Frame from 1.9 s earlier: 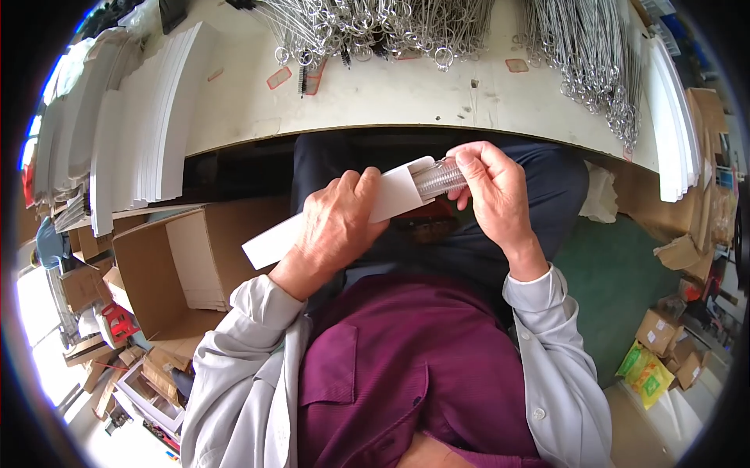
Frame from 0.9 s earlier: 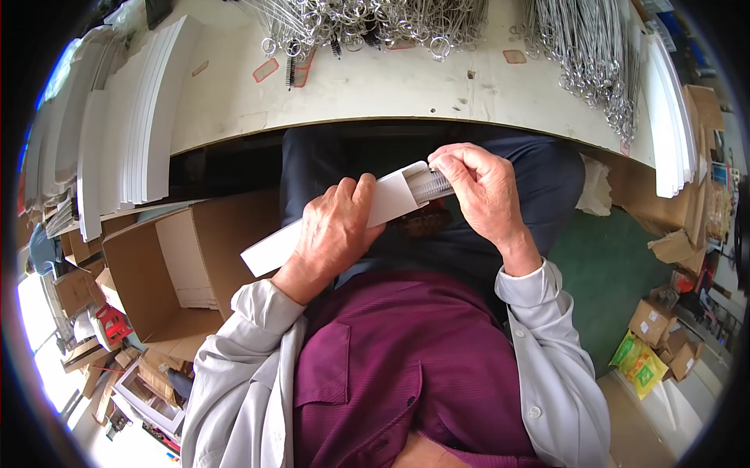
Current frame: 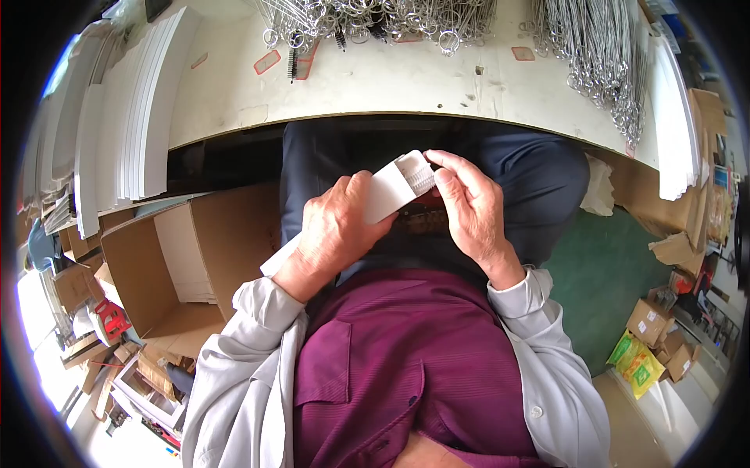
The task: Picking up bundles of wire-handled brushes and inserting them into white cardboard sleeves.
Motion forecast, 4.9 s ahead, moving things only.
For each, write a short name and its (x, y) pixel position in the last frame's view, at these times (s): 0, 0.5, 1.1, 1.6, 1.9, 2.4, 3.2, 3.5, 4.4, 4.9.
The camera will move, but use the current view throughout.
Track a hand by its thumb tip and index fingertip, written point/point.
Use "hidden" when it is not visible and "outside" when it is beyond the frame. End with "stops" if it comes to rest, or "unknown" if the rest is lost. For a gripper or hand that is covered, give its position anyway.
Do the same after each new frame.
white cardboard sleeve: (349, 214) (360, 217) (395, 197) (397, 198) (395, 197) (396, 202) (391, 200) (385, 198) (259, 173) (90, 159)
left hand: (385, 215)/(367, 182) (388, 226)/(368, 188) (424, 212)/(409, 159) (413, 210)/(412, 165) (414, 210)/(398, 160) (411, 213)/(396, 175) (402, 209)/(389, 170) (398, 206)/(382, 170) (252, 197)/(240, 185) (106, 140)/(100, 140)
right hand: (431, 176)/(426, 160) (414, 198)/(405, 182) (435, 190)/(429, 156) (431, 185)/(420, 166) (410, 190)/(410, 173) (408, 185)/(408, 180) (403, 195)/(401, 171) (394, 203)/(393, 170) (421, 127)/(420, 113) (428, 97)/(427, 92)

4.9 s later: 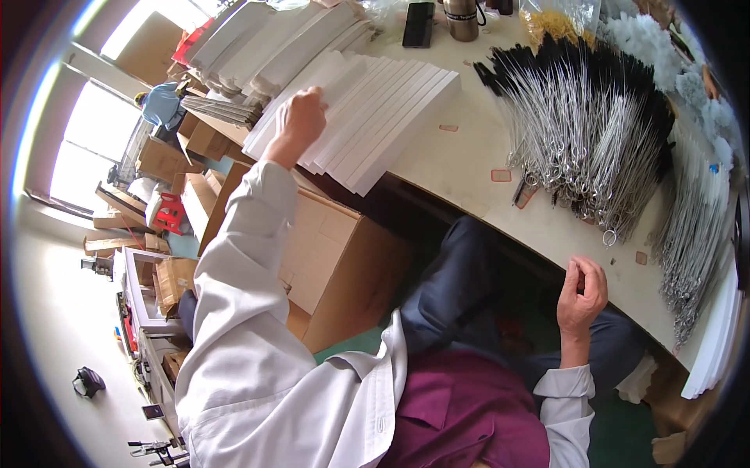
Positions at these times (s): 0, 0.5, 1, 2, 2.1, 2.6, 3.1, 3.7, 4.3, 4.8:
white cardboard sleeve: hidden hidden hidden (719, 336) (719, 336) (716, 333) (714, 315) (583, 275) (558, 266) (559, 276)
left hand: (322, 105)/(316, 99) (262, 107)/(242, 104) (233, 130)/(251, 127) (311, 186)/(309, 176) (306, 176)/(302, 165) (460, 251)/(471, 240) (539, 293)/(559, 281) (577, 301)/(614, 273) (560, 291)/(595, 270) (556, 301)/(586, 275)
right hand: (574, 263)/(575, 259) (577, 264)/(578, 260) (576, 264)/(578, 260) (678, 364)/(695, 361) (681, 373)/(701, 367) (687, 373)/(703, 365) (681, 361)/(707, 353) (603, 330)/(626, 301) (596, 311)/(600, 304) (608, 317)/(600, 312)

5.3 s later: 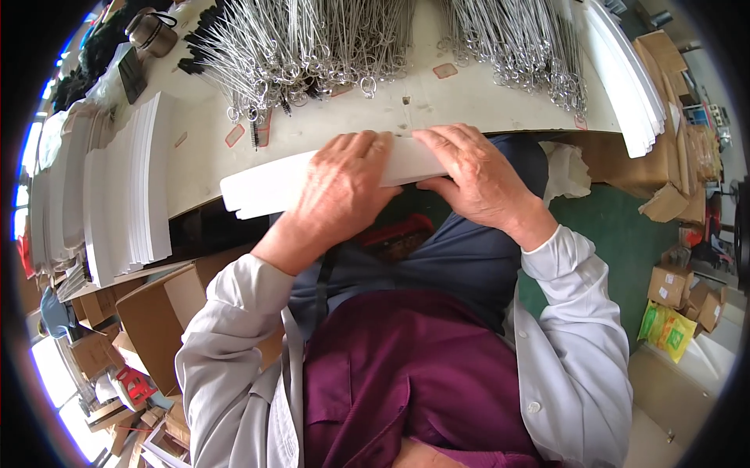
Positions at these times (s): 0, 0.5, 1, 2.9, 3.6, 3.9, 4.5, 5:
white cardboard sleeve: (334, 173) (334, 157) (335, 139) (353, 216) (364, 220) (362, 223) (366, 230) (369, 231)
left hand: (385, 186)/(383, 134) (364, 176)/(358, 122) (357, 149)/(344, 110) (374, 233)/(355, 185) (382, 234)/(371, 186) (383, 232)/(374, 198) (389, 238)/(368, 199) (389, 242)/(370, 208)
right hand: (426, 179)/(422, 130) (421, 161)/(417, 117) (422, 138)/(405, 101) (394, 196)/(392, 188) (384, 217)/(390, 217) (388, 209)/(388, 185) (379, 214)/(383, 212) (384, 207)/(389, 214)

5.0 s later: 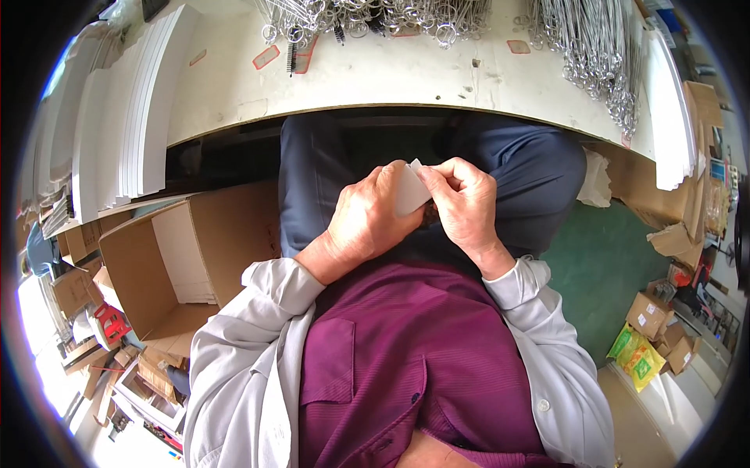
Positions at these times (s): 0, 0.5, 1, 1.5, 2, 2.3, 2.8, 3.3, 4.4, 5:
white cardboard sleeve: (404, 192) (400, 200) (395, 196) (380, 187) (291, 152) (199, 114) (208, 70) stops
bunch of black-bristled wire brushes: hidden hidden hidden hidden hidden hidden hidden hidden (472, 19) (508, 30)
left hand: (415, 207)/(404, 167) (413, 211)/(398, 171) (407, 206)/(393, 166) (398, 205)/(381, 159) (306, 191)/(270, 146) (221, 80)/(189, 86) (401, 46)/(402, 22) (441, 52)/(439, 29) (460, 88)/(457, 86) (443, 38)/(460, 8)
right hand: (422, 169)/(425, 178) (413, 177)/(418, 186) (400, 198)/(404, 167) (409, 173)/(407, 147) (422, 125)/(415, 102) (467, 91)/(463, 81) (467, 86)/(464, 80) (463, 87)/(461, 81) (470, 13)/(430, 17) (498, 82)/(466, 86)

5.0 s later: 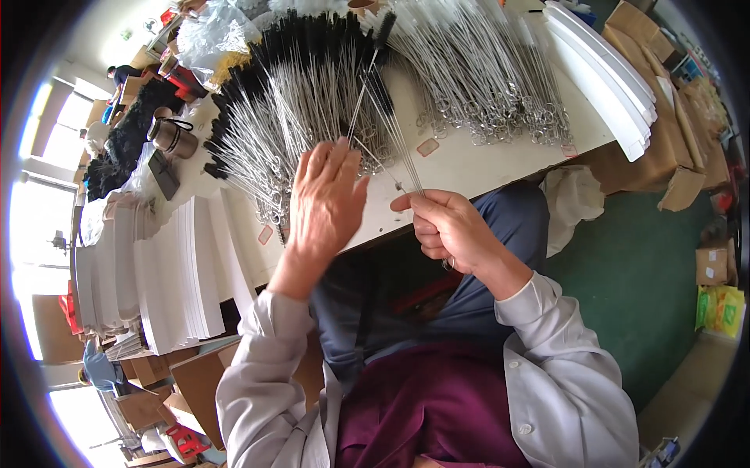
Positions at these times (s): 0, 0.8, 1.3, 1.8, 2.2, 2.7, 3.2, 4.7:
bunch of black-bristled wire brushes: (401, 146) (556, 124) (513, 104) (458, 75) (448, 61) (472, 53) (350, 223) (369, 262)
bunch of white-bristled wire brushes: hidden hidden hidden (410, 69) (400, 53) (354, 129) (353, 261) (381, 272)
left hand: (361, 183)/(357, 155) (415, 139)/(408, 115) (440, 107)/(427, 111) (422, 86)/(422, 98) (409, 79)/(412, 99) (320, 207)/(326, 231) (310, 281)/(303, 303) (352, 250)/(362, 257)
right hand: (412, 195)/(393, 210) (531, 160)/(512, 161) (505, 130)/(484, 133) (450, 79)/(432, 87) (434, 70)/(424, 76) (456, 59)/(446, 67) (394, 234)/(402, 242) (398, 285)/(387, 275)

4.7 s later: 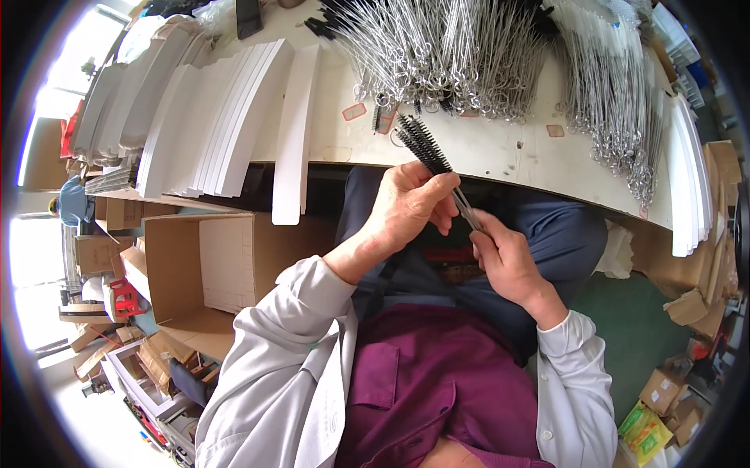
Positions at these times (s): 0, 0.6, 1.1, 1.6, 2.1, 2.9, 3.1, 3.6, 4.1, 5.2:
white cardboard sleeve: (294, 131) (300, 122) (262, 127) (266, 124) (305, 120) (295, 128) (283, 135) (291, 134) (326, 147) (328, 156)
bunch of black-bristled wire brushes: (457, 197) (455, 194) (420, 232) (421, 242) (424, 245) (434, 236) (431, 233) (429, 231) (415, 208) (387, 184)
bunch of white-bristled wire brushes: (464, 213) (460, 205) (424, 241) (424, 248) (427, 253) (440, 245) (436, 243) (437, 243) (422, 218) (436, 202)
left hand: (458, 176)/(455, 189) (308, 173)/(278, 161) (298, 139)/(308, 124) (299, 121)/(309, 109) (337, 132)/(353, 121) (340, 138)/(345, 131) (330, 140)/(335, 131) (345, 149)/(352, 140) (373, 156)/(383, 153) (386, 164)/(413, 160)
right hand: (469, 234)/(460, 220) (467, 215)/(454, 198) (442, 254)/(421, 247) (438, 259)/(421, 261) (442, 257)/(425, 272) (454, 247)/(444, 265) (450, 247)/(441, 264) (450, 246)/(442, 264) (420, 216)/(420, 238) (430, 207)/(430, 204)

